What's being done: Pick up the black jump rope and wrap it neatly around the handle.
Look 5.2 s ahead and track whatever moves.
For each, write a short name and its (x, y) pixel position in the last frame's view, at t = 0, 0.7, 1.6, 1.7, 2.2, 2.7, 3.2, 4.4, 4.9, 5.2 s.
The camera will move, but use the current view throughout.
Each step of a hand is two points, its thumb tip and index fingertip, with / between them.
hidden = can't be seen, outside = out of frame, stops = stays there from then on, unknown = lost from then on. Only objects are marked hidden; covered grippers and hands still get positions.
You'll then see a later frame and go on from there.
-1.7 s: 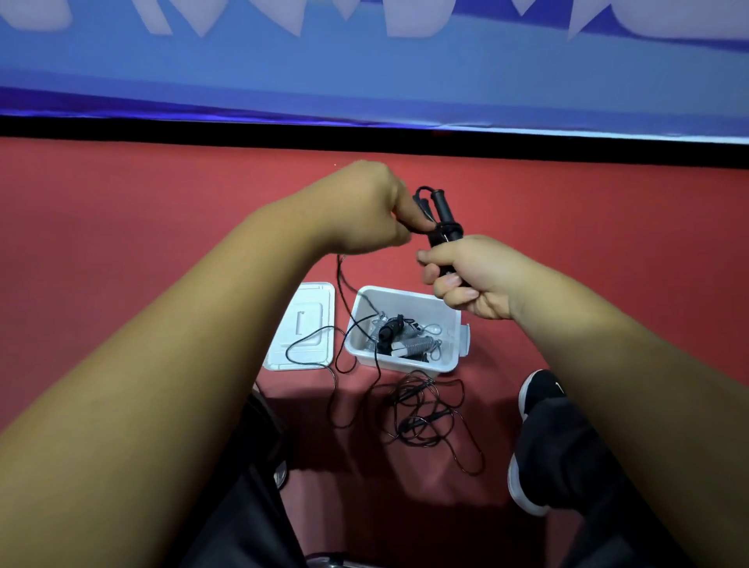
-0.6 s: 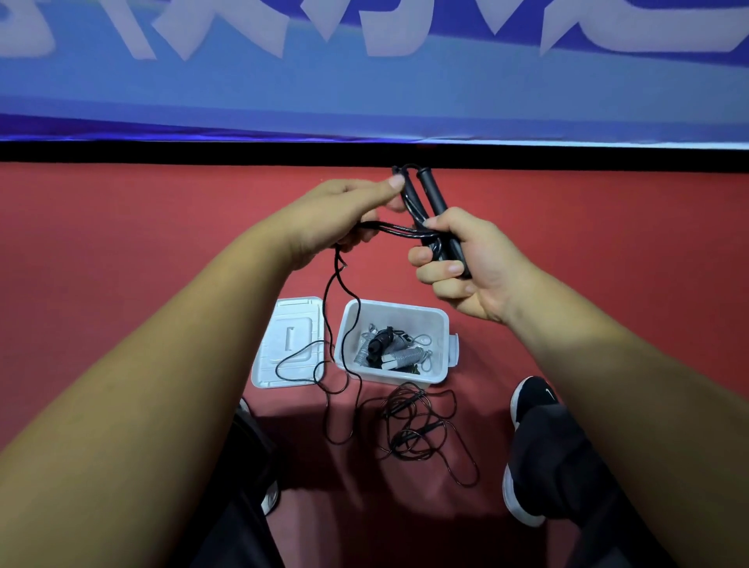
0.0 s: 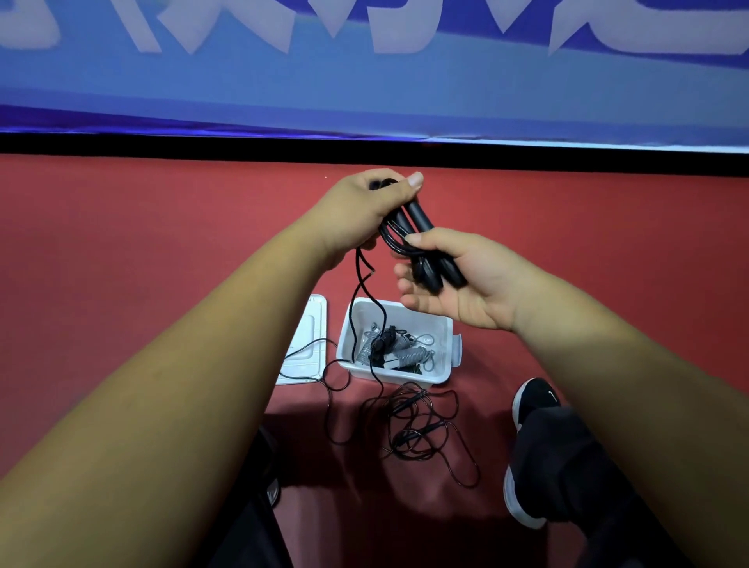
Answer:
black jump rope with thick handles: (421, 238) (462, 217) (401, 271) (390, 282) (376, 326) (421, 260) (430, 238) outside hidden hidden
left hand: (423, 177)/(411, 200) (418, 218)/(405, 250) (386, 285)/(382, 293) (370, 283)/(391, 293) (411, 281)/(418, 268) (389, 242)/(411, 237) (382, 239)/(378, 251) outside unknown
right hand: (404, 243)/(395, 256) (447, 211)/(446, 222) (405, 300)/(373, 305) (400, 313)/(367, 303) (386, 358)/(390, 358) (402, 285)/(415, 284) (427, 216)/(419, 252) outside unknown

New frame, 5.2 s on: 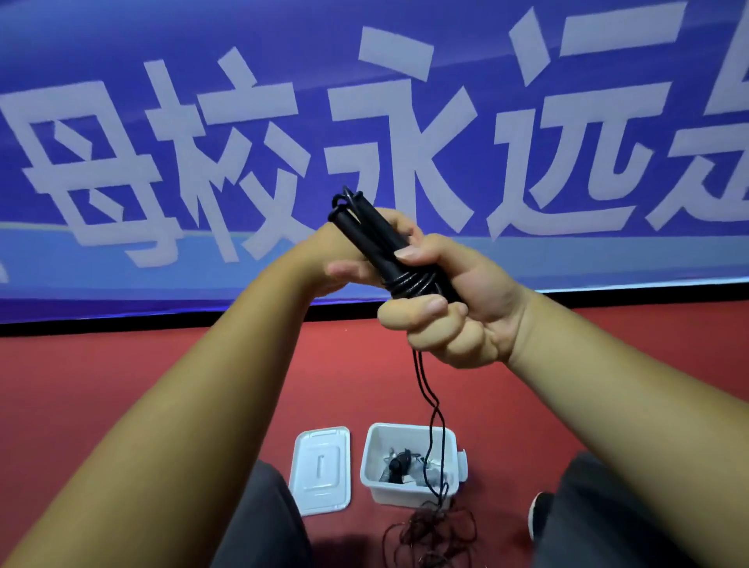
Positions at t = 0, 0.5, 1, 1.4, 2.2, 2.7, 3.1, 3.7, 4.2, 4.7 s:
black jump rope with thick handles: (406, 251) (396, 349) (414, 345) (406, 341) (423, 340) (405, 362) (400, 399) (401, 400) (415, 376) (420, 358)

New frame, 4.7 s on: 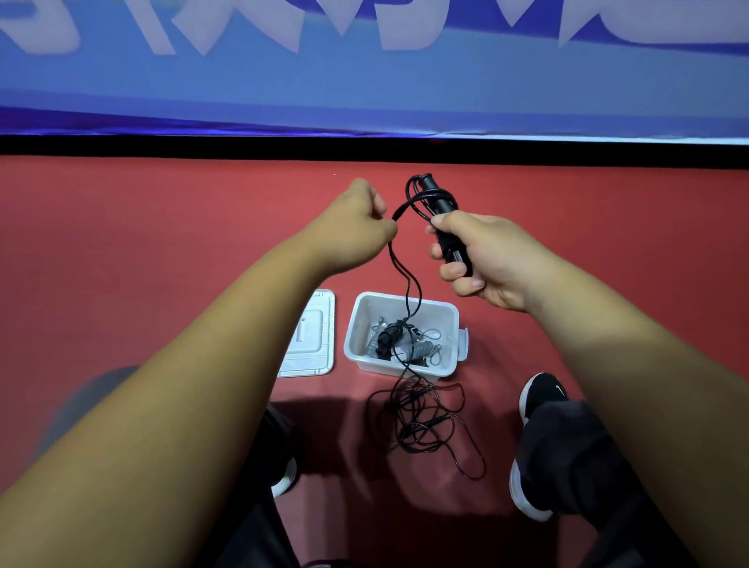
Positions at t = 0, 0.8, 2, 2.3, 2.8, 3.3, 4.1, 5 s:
black jump rope with thick handles: (446, 226) (452, 239) (440, 247) (444, 240) (452, 228) (456, 234) (422, 301) (446, 252)
left hand: (387, 222)/(382, 213) (412, 255)/(402, 260) (420, 188)/(424, 207) (420, 174)/(413, 202) (397, 268)/(401, 264) (401, 245)/(404, 250) (424, 257)/(427, 245) (406, 259)/(398, 265)
right hand: (435, 224)/(431, 233) (443, 213)/(439, 252) (430, 228)/(413, 248) (438, 220)/(422, 248) (446, 207)/(441, 232) (445, 212)/(411, 257) (415, 304)/(393, 314) (436, 211)/(431, 256)

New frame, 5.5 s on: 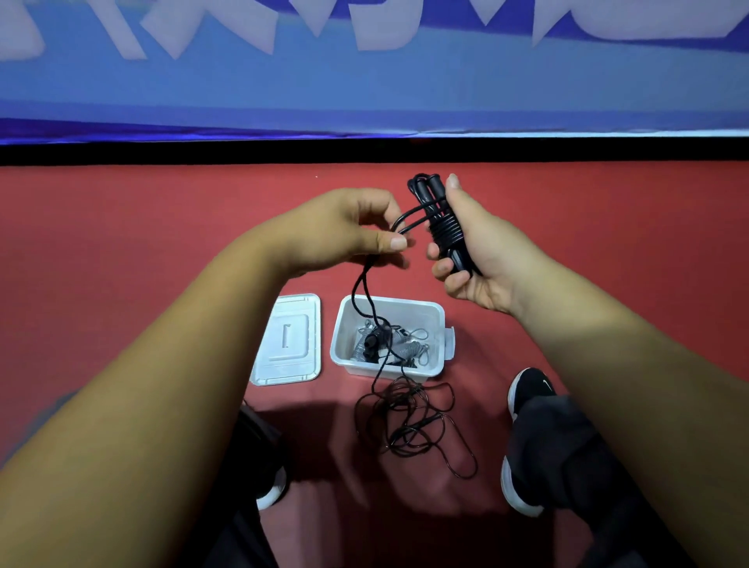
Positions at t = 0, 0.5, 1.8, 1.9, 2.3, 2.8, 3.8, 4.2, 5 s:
black jump rope with thick handles: (445, 226) (454, 219) (420, 272) (413, 288) (394, 328) (426, 278) (447, 238) (434, 248) (404, 327)
left hand: (398, 248)/(394, 244) (391, 221)/(381, 241) (387, 257)/(391, 270) (392, 256)/(396, 260) (406, 237)/(405, 235) (362, 253)/(386, 244) (396, 270)/(404, 264) (368, 275)/(376, 268) (382, 268)/(396, 265)
right hand: (449, 174)/(427, 229) (447, 191)/(438, 222) (409, 262)/(339, 281) (405, 283)/(340, 289) (370, 328)/(367, 337) (403, 287)/(415, 288) (440, 190)/(439, 242) (420, 212)/(404, 255) (375, 311)/(344, 317)

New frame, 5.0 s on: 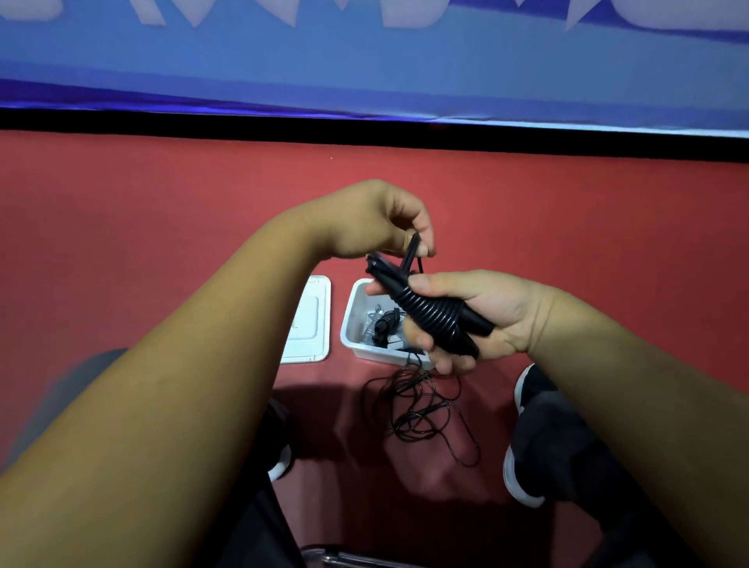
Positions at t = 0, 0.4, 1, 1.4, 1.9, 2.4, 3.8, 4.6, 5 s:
black jump rope with thick handles: (429, 310) (436, 293) (454, 263) (464, 248) (463, 241) (450, 270) (446, 269) (463, 248) (452, 263)
left hand: (408, 250)/(423, 247) (402, 243)/(422, 236) (407, 259)/(396, 239) (415, 224)/(408, 243) (409, 236)/(412, 244) (404, 274)/(408, 270) (402, 268)/(393, 249) (405, 228)/(412, 234) (409, 269)/(414, 259)
right hand: (405, 291)/(368, 297) (410, 277)/(407, 280) (432, 239)/(432, 260) (451, 206)/(437, 245) (454, 196)/(435, 245) (425, 241)/(412, 287) (434, 217)/(424, 238) (456, 201)/(432, 242) (434, 222)/(419, 275)

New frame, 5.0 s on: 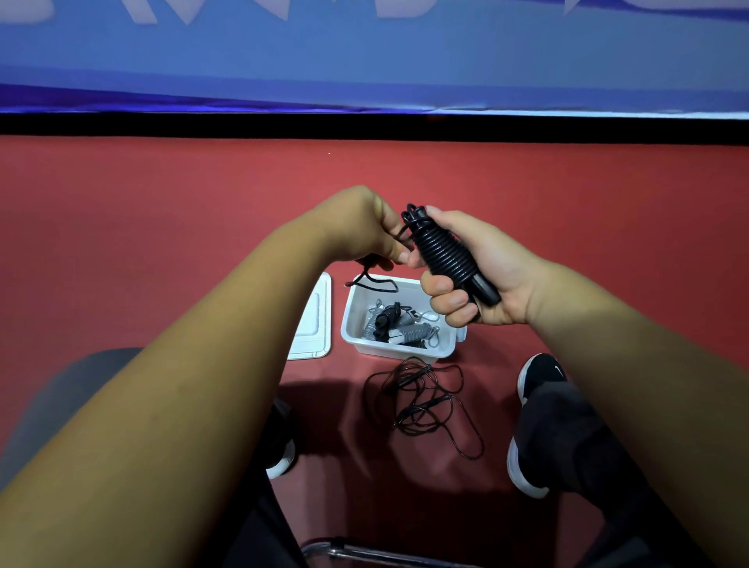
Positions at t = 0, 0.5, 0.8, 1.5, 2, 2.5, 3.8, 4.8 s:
black jump rope with thick handles: (447, 254) (462, 241) (453, 255) (429, 310) (443, 269) (431, 307) (459, 255) (463, 251)
left hand: (404, 262)/(409, 252) (395, 267)/(407, 265) (398, 257)/(404, 256) (405, 251)/(421, 243) (374, 227)/(373, 215) (418, 246)/(417, 230) (385, 242)/(394, 233) (402, 244)/(407, 240)
right hand: (427, 213)/(414, 267) (450, 189)/(439, 245) (429, 213)/(425, 264) (393, 273)/(372, 297) (418, 233)/(375, 261) (390, 279)/(403, 344) (440, 200)/(433, 247) (444, 197)/(431, 248)

